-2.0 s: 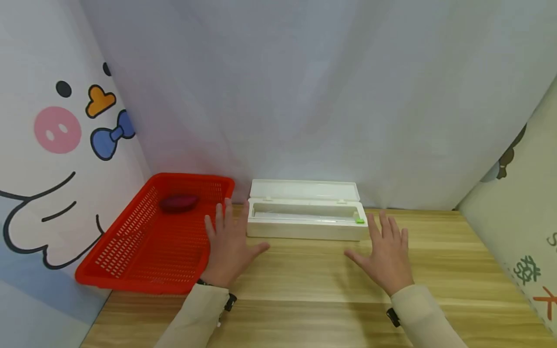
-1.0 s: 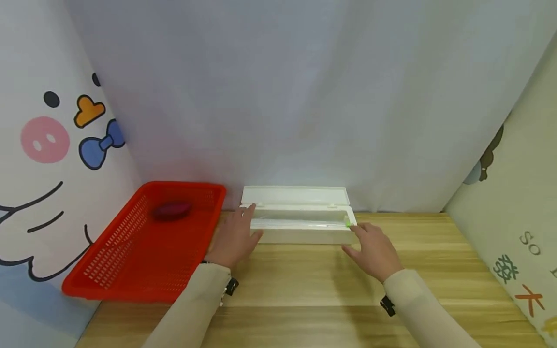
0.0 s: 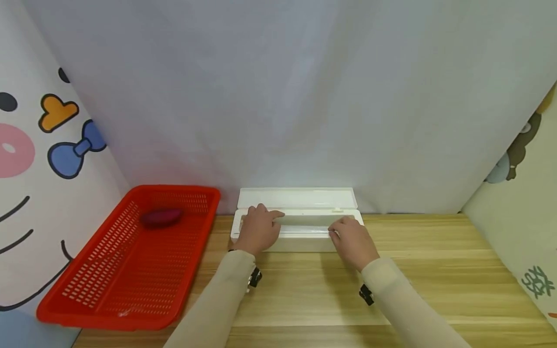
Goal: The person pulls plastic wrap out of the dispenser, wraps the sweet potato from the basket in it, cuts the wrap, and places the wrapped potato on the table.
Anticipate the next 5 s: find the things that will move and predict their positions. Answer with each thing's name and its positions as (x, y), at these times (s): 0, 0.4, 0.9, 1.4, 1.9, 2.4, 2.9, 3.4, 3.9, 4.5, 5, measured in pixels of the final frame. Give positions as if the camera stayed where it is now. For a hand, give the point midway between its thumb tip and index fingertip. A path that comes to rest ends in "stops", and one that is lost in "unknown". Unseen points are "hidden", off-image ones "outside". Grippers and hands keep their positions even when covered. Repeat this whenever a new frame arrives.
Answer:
left hand: (277, 217) (278, 219) (280, 216) (273, 223) (268, 226) (262, 228) (258, 223) (257, 226) (254, 225) (252, 229) (247, 224)
right hand: (323, 229) (323, 226) (325, 219) (327, 224) (337, 232) (339, 229) (332, 232) (342, 234) (349, 232) (347, 227) (344, 210)

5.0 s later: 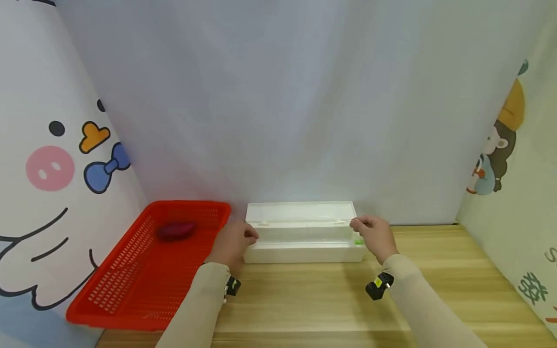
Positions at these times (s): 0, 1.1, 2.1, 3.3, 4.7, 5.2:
clear plastic wrap sheet: (304, 234) (306, 229) (305, 225) stops
left hand: (255, 233) (253, 216) (252, 211) stops
right hand: (345, 219) (352, 213) (352, 207) stops

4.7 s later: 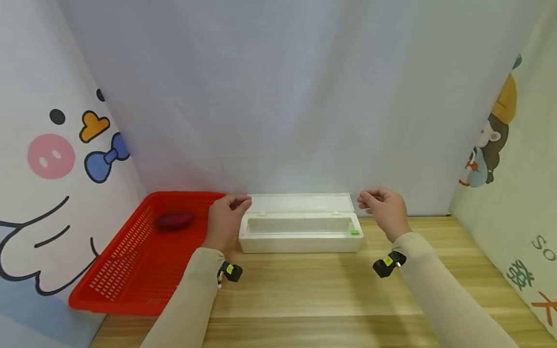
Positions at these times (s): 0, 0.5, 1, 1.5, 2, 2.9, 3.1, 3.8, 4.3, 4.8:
clear plastic wrap sheet: (303, 215) (302, 213) (302, 211) (302, 211) (302, 208) (304, 208) (304, 207) (303, 200) (303, 198) (301, 195)
left hand: (249, 199) (249, 199) (247, 195) (249, 193) (249, 192) (250, 188) (250, 186) (249, 176) stops
right hand: (351, 193) (351, 194) (349, 189) (350, 188) (350, 184) (353, 185) (351, 183) (355, 172) (355, 171) (355, 165)

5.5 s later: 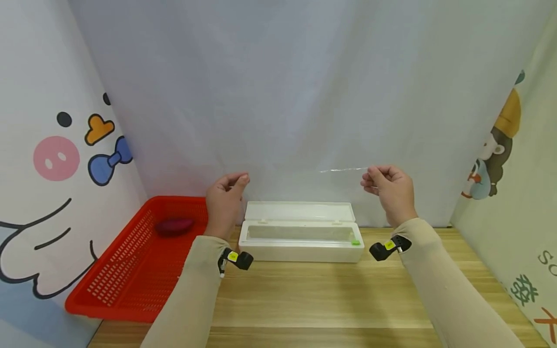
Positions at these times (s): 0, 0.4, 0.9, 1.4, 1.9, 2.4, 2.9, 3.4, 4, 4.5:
clear plastic wrap sheet: (303, 202) (304, 199) (305, 198) (305, 195) (305, 194) (305, 197) (303, 203) (295, 234) (300, 290) (303, 299)
left hand: (246, 175) (247, 171) (248, 168) (246, 164) (246, 160) (248, 165) (240, 178) (229, 210) (236, 291) (243, 335)
right hand: (360, 170) (362, 167) (364, 163) (365, 160) (365, 155) (365, 158) (361, 176) (348, 234) (358, 306) unknown

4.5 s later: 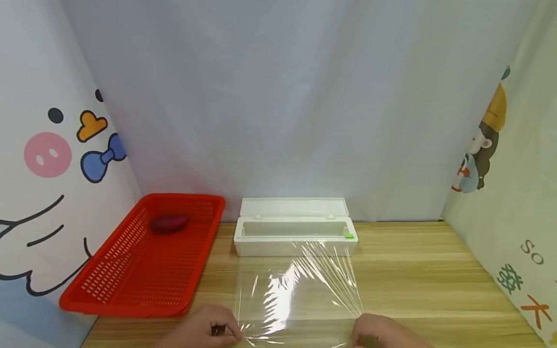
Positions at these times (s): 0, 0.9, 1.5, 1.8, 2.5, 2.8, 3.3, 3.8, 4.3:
left hand: (239, 328) (242, 336) (250, 329) (250, 331) (256, 334) (256, 336) (253, 332) (245, 337) outside

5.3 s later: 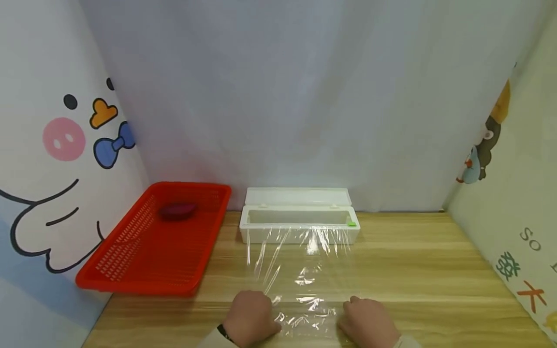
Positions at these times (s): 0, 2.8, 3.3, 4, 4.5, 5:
purple sweet potato: (178, 210) (181, 209) (197, 215) (292, 281) (311, 272) (313, 276)
left hand: (265, 315) (185, 211) (205, 210) (293, 272) (309, 265) (306, 272)

